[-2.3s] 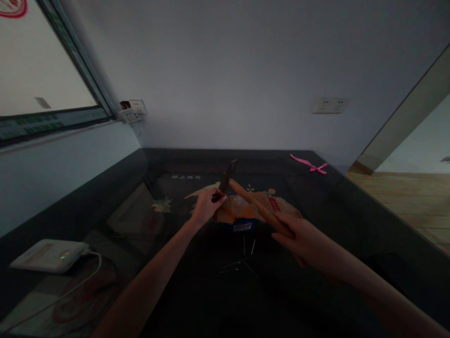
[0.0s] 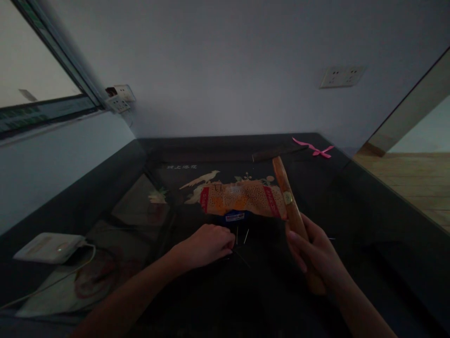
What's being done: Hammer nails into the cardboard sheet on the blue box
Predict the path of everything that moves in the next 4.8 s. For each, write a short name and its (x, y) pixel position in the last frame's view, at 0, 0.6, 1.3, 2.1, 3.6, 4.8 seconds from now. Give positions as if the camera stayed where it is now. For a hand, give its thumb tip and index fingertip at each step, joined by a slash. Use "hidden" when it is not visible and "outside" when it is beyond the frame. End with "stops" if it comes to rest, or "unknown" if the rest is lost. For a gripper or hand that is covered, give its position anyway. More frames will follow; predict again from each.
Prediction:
wooden-handled hammer: (289, 202) (286, 203) (287, 200) (284, 201) hidden (260, 200)
left hand: (230, 252)/(231, 251) (245, 257)/(245, 254) (244, 251)/(240, 246) (227, 182)/(228, 177) (226, 188)/(226, 183) (226, 189)/(226, 187)

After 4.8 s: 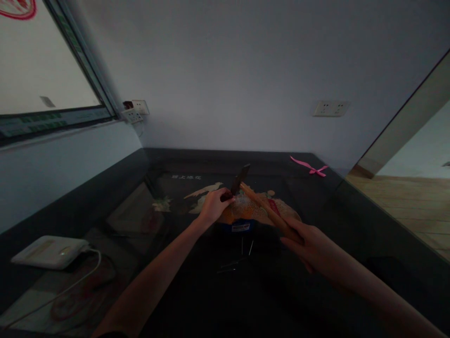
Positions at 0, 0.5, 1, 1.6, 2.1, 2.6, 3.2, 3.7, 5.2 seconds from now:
wooden-handled hammer: (268, 210) (297, 206) (305, 212) (300, 216) (303, 214) (298, 214) (282, 205) (274, 203) hidden
thin steel nail: (242, 246) (242, 246) hidden hidden (236, 193) hidden hidden hidden hidden
left hand: (234, 200)/(233, 198) (232, 198)/(232, 186) (250, 246)/(251, 242) (233, 244)/(235, 244) (235, 193)/(234, 192) (236, 195)/(237, 195) (236, 198)/(237, 197) stops
right hand: (280, 242)/(273, 229) (296, 230)/(290, 227) (299, 239)/(296, 235) (297, 245)/(294, 240) (297, 241)/(295, 237) (293, 240)/(291, 237) (284, 232)/(281, 225) (283, 234)/(274, 216) unknown

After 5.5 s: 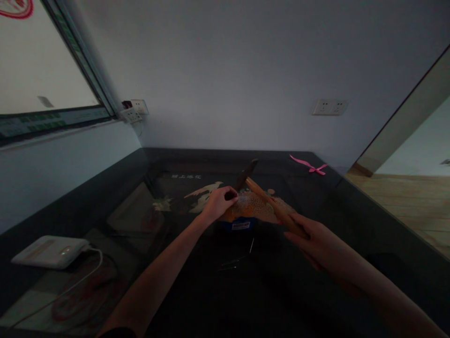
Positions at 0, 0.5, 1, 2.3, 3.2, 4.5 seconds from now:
wooden-handled hammer: (274, 206) (281, 207) (297, 208) (297, 209) (294, 210) (278, 202)
thin steel nail: (252, 246) (252, 246) (252, 246) hidden (243, 192) hidden
left hand: (236, 198)/(237, 197) (237, 197)/(238, 194) (239, 196)/(241, 191) (258, 244)/(258, 246) (241, 190)/(241, 189) (242, 195)/(241, 195)
right hand: (283, 235)/(278, 225) (284, 233)/(281, 223) (294, 230)/(290, 223) (293, 232)/(289, 224) (292, 232)/(287, 224) (293, 229)/(284, 219)

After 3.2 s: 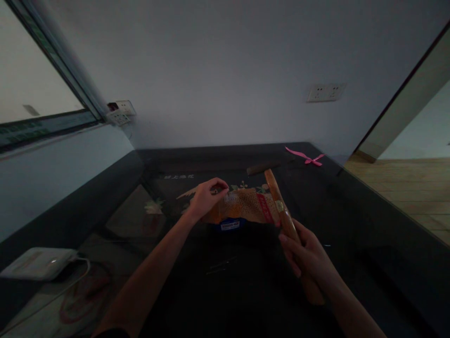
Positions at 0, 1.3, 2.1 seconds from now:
wooden-handled hammer: (281, 208) (261, 201) (263, 201)

